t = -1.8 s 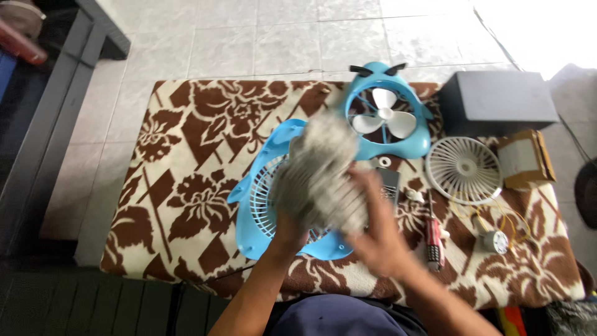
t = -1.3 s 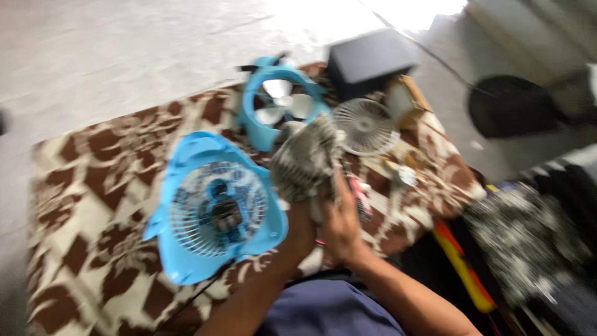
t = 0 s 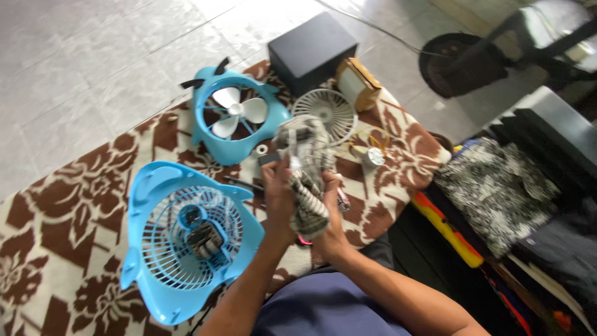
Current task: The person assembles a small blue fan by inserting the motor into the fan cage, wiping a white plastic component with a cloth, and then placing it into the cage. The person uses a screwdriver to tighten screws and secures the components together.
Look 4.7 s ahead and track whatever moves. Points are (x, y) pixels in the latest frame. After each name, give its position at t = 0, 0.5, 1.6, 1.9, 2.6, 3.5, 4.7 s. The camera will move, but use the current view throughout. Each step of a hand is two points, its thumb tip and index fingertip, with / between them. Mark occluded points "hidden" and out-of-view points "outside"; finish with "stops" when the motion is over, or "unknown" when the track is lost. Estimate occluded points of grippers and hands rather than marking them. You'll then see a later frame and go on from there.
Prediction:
checkered grey cloth: (306, 173) (274, 189) (232, 185) (247, 185) (239, 186) (246, 181) (260, 186)
white slotted plastic motor cover: (295, 168) (265, 170) (218, 185) (229, 197) (220, 184) (223, 188) (242, 189)
left hand: (293, 172)/(293, 147) (279, 192)/(271, 163) (208, 194)/(224, 172) (234, 198)/(239, 182) (217, 199)/(236, 182) (191, 202)/(228, 173) (250, 198)/(246, 169)
right hand: (311, 193)/(315, 170) (275, 209)/(287, 171) (237, 195)/(235, 173) (236, 203)/(244, 174) (245, 195)/(208, 200) (252, 219)/(256, 175) (260, 188)/(251, 175)

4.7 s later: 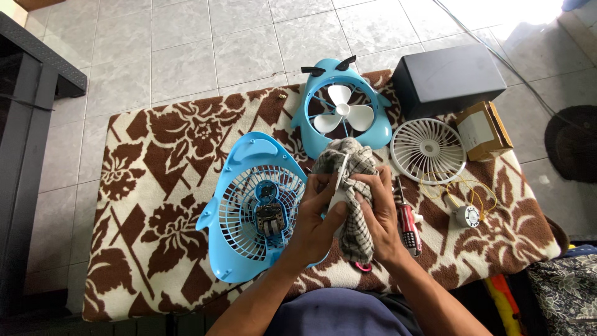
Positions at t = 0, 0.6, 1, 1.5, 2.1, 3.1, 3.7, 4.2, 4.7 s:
checkered grey cloth: (354, 194) (348, 199) (369, 189) (366, 220) (352, 190) (331, 189) (327, 196) (332, 201) (325, 200)
white slotted plastic motor cover: (339, 191) (336, 195) (351, 212) (324, 195) (313, 191) (315, 189) (305, 182) (314, 180) (300, 172)
left hand: (346, 204)/(348, 173) (343, 209)/(352, 192) (347, 234)/(364, 215) (302, 198)/(319, 165) (285, 192)/(315, 181) (300, 186)/(334, 191) (288, 183)/(312, 168) (301, 179)/(316, 161) (283, 172)/(309, 156)
right hand: (353, 196)/(350, 180) (355, 196)/(346, 185) (376, 195)/(376, 177) (381, 223)/(359, 200) (352, 196)/(349, 175) (333, 179)/(334, 149) (323, 194)/(330, 171) (323, 193)/(325, 169) (329, 206)/(324, 190)

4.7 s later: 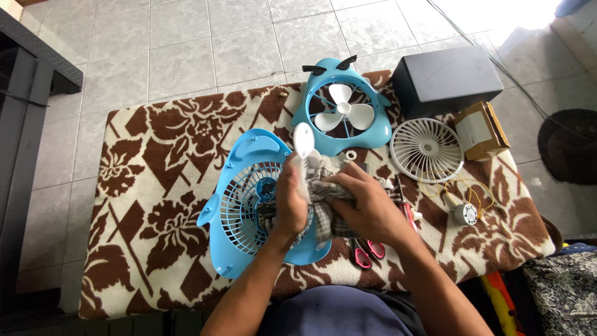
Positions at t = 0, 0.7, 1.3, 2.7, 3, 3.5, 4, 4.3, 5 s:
checkered grey cloth: (326, 194) (317, 208) (331, 223) (320, 211) (317, 211) (322, 214) (326, 216) stops
white slotted plastic motor cover: (302, 166) (300, 171) (287, 165) (277, 157) (279, 160) (278, 161) (283, 164) stops
left hand: (285, 166)/(310, 151) (281, 169)/(305, 148) (257, 156)/(287, 143) (242, 150)/(282, 132) (244, 159)/(278, 137) (244, 162)/(277, 138) (248, 167)/(280, 144) (248, 167)/(276, 144) (254, 171)/(281, 150)
right hand: (331, 200)/(326, 184) (317, 215)/(306, 191) (341, 219)/(324, 205) (320, 213)/(322, 194) (310, 224)/(307, 204) (320, 205)/(319, 193) (322, 200)/(325, 188) (315, 203)/(321, 189) (316, 208)/(321, 198)

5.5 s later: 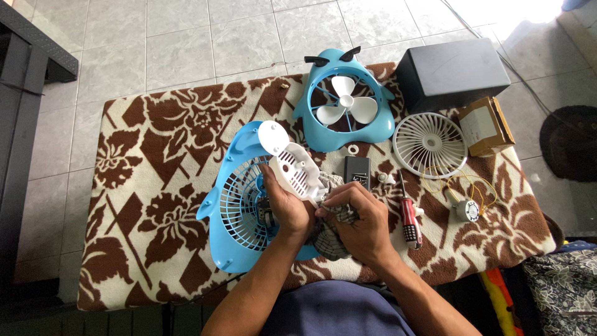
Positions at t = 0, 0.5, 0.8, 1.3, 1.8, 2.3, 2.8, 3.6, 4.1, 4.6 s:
checkered grey cloth: (334, 215) (334, 216) (337, 214) (348, 199) (365, 210) (356, 211) (353, 214) (357, 214) (352, 223) (358, 207)
white slotted plastic motor cover: (292, 165) (291, 164) (294, 165) (304, 167) (347, 188) (339, 189) (338, 187) (333, 187) (328, 199) (332, 205)
left hand: (260, 170)/(287, 151) (259, 168)/(277, 146) (261, 167)/(295, 149) (279, 164)/(304, 152) (330, 181)/(349, 166) (321, 187)/(339, 170) (321, 187)/(336, 174) (324, 197)/(322, 172) (310, 182)/(337, 182) (315, 182)/(346, 201)
right hand: (320, 211)/(329, 203) (322, 210)/(324, 202) (325, 207)/(331, 196) (357, 179)/(360, 170) (354, 183)/(368, 172) (348, 180)/(361, 173) (344, 179)/(358, 172) (348, 184)/(358, 174) (334, 186)/(339, 173) (342, 160)/(351, 151)

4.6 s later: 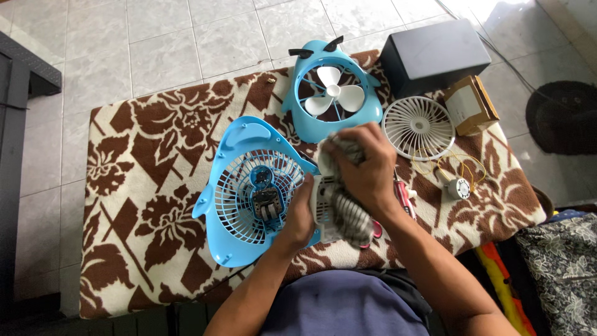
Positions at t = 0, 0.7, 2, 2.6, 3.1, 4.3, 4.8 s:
checkered grey cloth: (347, 191) (330, 188) (352, 169) (404, 79) (400, 85) stops
white slotted plastic motor cover: (324, 194) (306, 171) (291, 185) (289, 183) (257, 184) (265, 200) (267, 202)
left hand: (306, 173)/(337, 190) (286, 172)/(316, 170) (262, 172)/(298, 171) (270, 176)/(295, 171) (267, 179)/(248, 166) (266, 229)/(249, 186) (264, 228)/(249, 188)
right hand: (329, 148)/(337, 138) (318, 204)/(315, 187) (378, 137)/(381, 126) (428, 35)/(416, 37) (351, 106)/(350, 92) (266, 232)/(273, 179) (269, 233)/(275, 181)

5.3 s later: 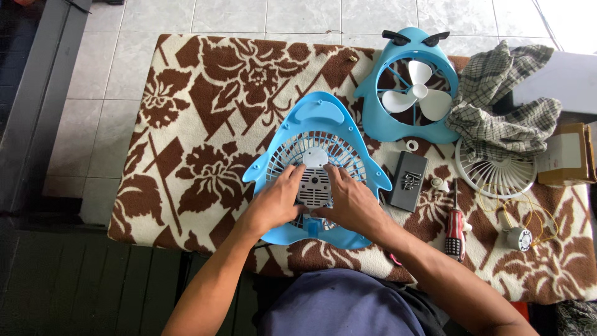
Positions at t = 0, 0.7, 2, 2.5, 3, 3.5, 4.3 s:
left hand: (303, 206)/(301, 164) (305, 207)/(301, 161) (291, 203)/(300, 162) (321, 216)/(315, 160) (319, 211)/(324, 161) (310, 206)/(323, 157) (309, 206)/(313, 156)
right hand: (313, 217)/(330, 164) (319, 214)/(329, 165) (316, 214)/(330, 169) (355, 172)/(361, 145) (371, 179)/(366, 183) stops

